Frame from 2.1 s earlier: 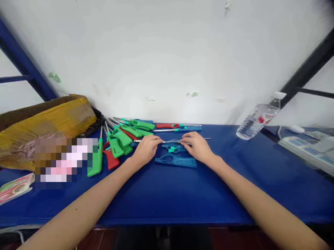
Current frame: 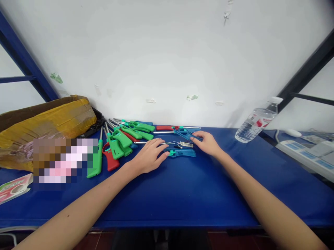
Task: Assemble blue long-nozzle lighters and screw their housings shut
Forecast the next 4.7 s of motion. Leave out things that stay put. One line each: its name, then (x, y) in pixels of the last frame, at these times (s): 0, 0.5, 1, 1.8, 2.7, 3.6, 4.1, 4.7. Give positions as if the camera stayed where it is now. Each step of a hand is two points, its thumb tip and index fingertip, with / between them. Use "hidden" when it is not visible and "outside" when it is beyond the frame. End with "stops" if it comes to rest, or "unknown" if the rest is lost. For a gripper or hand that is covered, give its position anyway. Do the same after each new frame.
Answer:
translucent blue housing cover half: (188, 135) (182, 139) (178, 144) stops
translucent blue housing base half: (181, 153) (181, 153) (182, 156) (181, 161) (179, 160) stops
small green and black trigger piece: (173, 153) (173, 152) (172, 154) (169, 159) (167, 158) stops
left hand: (168, 153)/(169, 147) (168, 154)/(169, 148) (169, 154)/(170, 151) (172, 165)/(166, 154) (172, 163)/(165, 154) stops
right hand: (191, 138)/(191, 140) (190, 140)/(188, 139) (187, 141)/(185, 140) (184, 143)/(181, 142) (190, 140)/(188, 141) (188, 144)/(185, 143) stops

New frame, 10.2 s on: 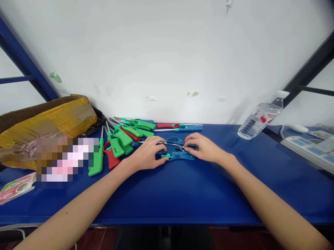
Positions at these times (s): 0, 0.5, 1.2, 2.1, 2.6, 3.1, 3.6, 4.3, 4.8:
small green and black trigger piece: (166, 156) (169, 155) (168, 148) (168, 148) (168, 148) (169, 148) (171, 147) (172, 148) (171, 145)
left hand: (168, 159)/(166, 154) (167, 157)/(166, 157) (166, 150)/(164, 152) (166, 151)/(165, 152) (167, 151)/(165, 153) (167, 151)/(166, 151) (168, 150)/(170, 151) (169, 152)/(172, 153) (167, 148)/(169, 148)
right hand: (186, 149)/(184, 149) (182, 151)/(178, 150) (179, 150)/(178, 153) (180, 146)/(176, 148) (181, 148)/(174, 149) (180, 149)/(174, 148) (177, 150)/(172, 145) (176, 151)/(171, 145) (181, 145)/(176, 140)

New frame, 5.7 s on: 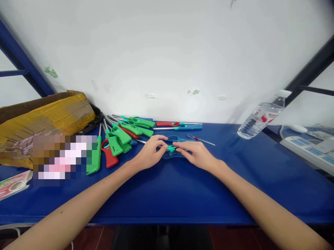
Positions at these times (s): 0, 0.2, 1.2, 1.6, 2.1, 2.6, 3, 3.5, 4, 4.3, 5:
small green and black trigger piece: (171, 149) (171, 148) (172, 148) (173, 149) (171, 150) (170, 148) (167, 143) (166, 142) (167, 144) (168, 146) (171, 147)
left hand: (166, 146)/(167, 150) (167, 146)/(169, 149) (167, 146)/(170, 148) (168, 147)/(171, 149) (170, 154)/(172, 149) (168, 151)/(169, 150) (165, 146)/(166, 145) (164, 145)/(165, 144) (165, 147)/(166, 145) (164, 147)/(166, 145) (165, 147)/(171, 145)
right hand: (178, 150)/(171, 145) (178, 150)/(171, 146) (177, 150)/(170, 144) (177, 150)/(171, 146) (179, 151)/(172, 147) (180, 149)/(176, 148) (179, 146)/(177, 145) (180, 143)/(177, 143) (180, 145)/(176, 144) (180, 145)/(175, 144) (179, 147)/(173, 143)

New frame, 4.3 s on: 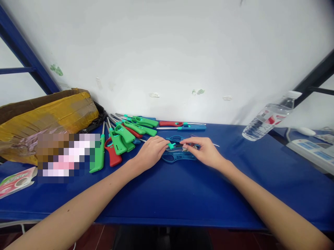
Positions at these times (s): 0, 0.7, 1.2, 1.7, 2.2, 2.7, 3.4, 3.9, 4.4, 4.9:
left hand: (167, 147)/(170, 145) (169, 147)/(175, 145) (170, 148)/(175, 146) (171, 147)/(175, 148) (170, 148)/(177, 144) (171, 149)/(177, 145) (173, 149)/(177, 146) (168, 151)/(169, 150) (168, 151)/(168, 149) (175, 166)/(172, 150)

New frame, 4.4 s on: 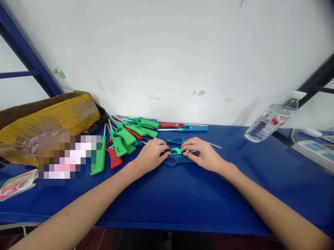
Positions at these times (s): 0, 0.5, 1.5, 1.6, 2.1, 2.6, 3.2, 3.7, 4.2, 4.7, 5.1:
small green and black trigger piece: (177, 151) (179, 148) (183, 143) (183, 142) (185, 141) (182, 143) (179, 147) (176, 149) (177, 149) (175, 152) (175, 154)
left hand: (170, 153)/(170, 151) (176, 169)/(174, 152) (166, 163)/(166, 145) (166, 164)/(166, 148) (167, 166)/(166, 152) (172, 167)/(173, 156) (173, 164)/(173, 154) (174, 165)/(172, 154) (174, 164)/(173, 146) (175, 164)/(172, 150) (175, 164)/(171, 152)
right hand: (185, 153)/(179, 152) (187, 151)/(181, 150) (190, 146)/(185, 144) (191, 145)/(186, 143) (192, 144)/(187, 141) (190, 146)/(185, 145) (187, 150)/(181, 150) (184, 153)/(179, 152) (184, 152)/(179, 151) (182, 155)/(177, 154) (182, 158)/(176, 157)

